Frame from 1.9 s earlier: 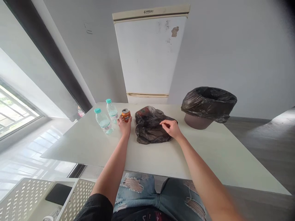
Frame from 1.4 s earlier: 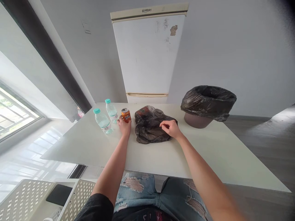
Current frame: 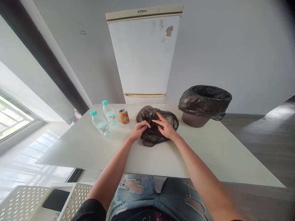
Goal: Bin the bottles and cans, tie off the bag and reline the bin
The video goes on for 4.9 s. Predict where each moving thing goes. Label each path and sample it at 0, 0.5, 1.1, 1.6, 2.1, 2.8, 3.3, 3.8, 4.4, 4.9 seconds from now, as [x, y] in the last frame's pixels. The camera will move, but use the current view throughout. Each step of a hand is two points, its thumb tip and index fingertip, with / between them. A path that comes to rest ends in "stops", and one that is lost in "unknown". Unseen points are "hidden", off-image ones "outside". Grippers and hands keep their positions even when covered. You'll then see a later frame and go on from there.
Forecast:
orange soda can: hidden hidden hidden [157, 126] [157, 123] [164, 121] [155, 123] [128, 116] [125, 120] [122, 122]
loose black trash bag: [154, 126] [156, 127] [161, 133] [164, 134] [163, 135] [164, 138] stops
left hand: [147, 126]/[149, 127] [148, 124]/[144, 117] [146, 125]/[144, 125] [145, 128]/[146, 125] [141, 125]/[145, 123] [143, 123]/[145, 121] [155, 132]/[151, 121] [134, 119]/[125, 114] [130, 124]/[121, 119] [128, 123]/[116, 121]
right hand: [159, 126]/[152, 122] [155, 125]/[161, 130] [158, 126]/[154, 124] [158, 130]/[153, 121] [155, 127]/[154, 118] [171, 116]/[166, 112] [156, 125]/[157, 116] [154, 126]/[152, 120] [152, 128]/[150, 124] [151, 129]/[149, 125]

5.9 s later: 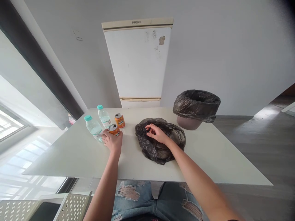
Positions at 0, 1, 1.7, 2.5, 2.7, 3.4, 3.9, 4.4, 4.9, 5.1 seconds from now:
loose black trash bag: [159, 141] [159, 141] [159, 141] [153, 135] [153, 137] [149, 160] [167, 154] [128, 166] [153, 159] [166, 143]
left hand: [121, 132]/[108, 130] [134, 137]/[130, 144] [143, 138]/[140, 141] [130, 136]/[133, 134] [129, 136]/[132, 133] [131, 135]/[131, 134] [124, 132]/[126, 130] [163, 172]/[156, 147] [142, 154]/[146, 151] [130, 151]/[133, 149]
right hand: [147, 134]/[145, 129] [150, 128]/[158, 134] [161, 120]/[162, 119] [166, 121]/[165, 121] [156, 142]/[155, 141] [158, 131]/[164, 138] [196, 126]/[200, 130] [150, 159]/[147, 168] [183, 135]/[179, 138] [196, 129]/[192, 134]

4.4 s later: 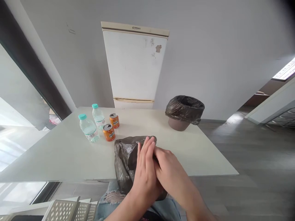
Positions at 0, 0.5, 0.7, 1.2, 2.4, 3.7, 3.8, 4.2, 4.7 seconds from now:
loose black trash bag: [130, 163] [151, 156] [160, 143] [163, 145] [158, 145] [161, 146] [161, 145] [160, 158] [162, 161]
left hand: [161, 167]/[157, 144] [138, 153]/[143, 150] [126, 151]/[129, 149] [160, 150]/[156, 139] [144, 149]/[142, 138] [141, 153]/[142, 149] [141, 164]/[142, 153] [132, 182]/[138, 167] [133, 167]/[134, 167]
right hand: [150, 155]/[148, 163] [179, 134]/[174, 137] [187, 130]/[183, 134] [172, 139]/[168, 133] [173, 144]/[169, 136] [189, 146]/[185, 143] [187, 154]/[183, 147] [189, 178]/[184, 166] [196, 166]/[193, 166]

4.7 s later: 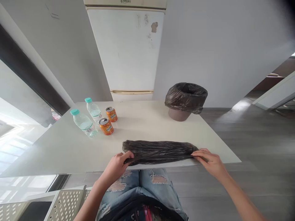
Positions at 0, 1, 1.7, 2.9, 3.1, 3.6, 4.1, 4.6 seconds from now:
loose black trash bag: [159, 152] [156, 140] [155, 141] [150, 146] [153, 143] [169, 142] [145, 143] [146, 143]
left hand: [130, 159]/[132, 159] [154, 144]/[154, 138] [128, 139]/[129, 140] unknown
right hand: [195, 155]/[192, 155] [159, 147]/[155, 135] [176, 143]/[173, 133] [174, 136]/[169, 134] [183, 132]/[178, 135] [199, 133]/[197, 138] [156, 141]/[151, 139] [152, 148]/[148, 137]

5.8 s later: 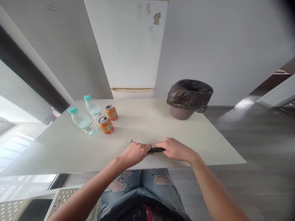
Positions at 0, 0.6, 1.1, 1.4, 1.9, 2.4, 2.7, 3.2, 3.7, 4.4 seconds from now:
loose black trash bag: [155, 150] [149, 138] [151, 152] [148, 161] [150, 156] [191, 136] [194, 134] [201, 140] [202, 140] [197, 133]
left hand: [150, 151]/[146, 152] [147, 144]/[146, 151] [153, 154]/[151, 159] [146, 148]/[154, 154] [151, 162]/[151, 163] [135, 142]/[136, 145] stops
right hand: [163, 150]/[161, 156] [153, 141]/[147, 140] [154, 141]/[153, 143] [144, 168]/[140, 149] [151, 151]/[149, 149] [195, 134]/[198, 134] [198, 132]/[202, 133] [208, 118]/[209, 117] [206, 140]/[202, 136] [196, 145]/[184, 139]

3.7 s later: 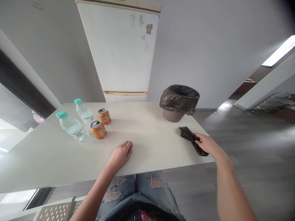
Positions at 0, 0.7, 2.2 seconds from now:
loose black trash bag: [193, 141] [188, 134] [176, 138]
small bin with black liner: [178, 103] [178, 103] [148, 107]
right hand: [196, 140]/[192, 137] [188, 145]/[177, 140] [153, 109]/[149, 104]

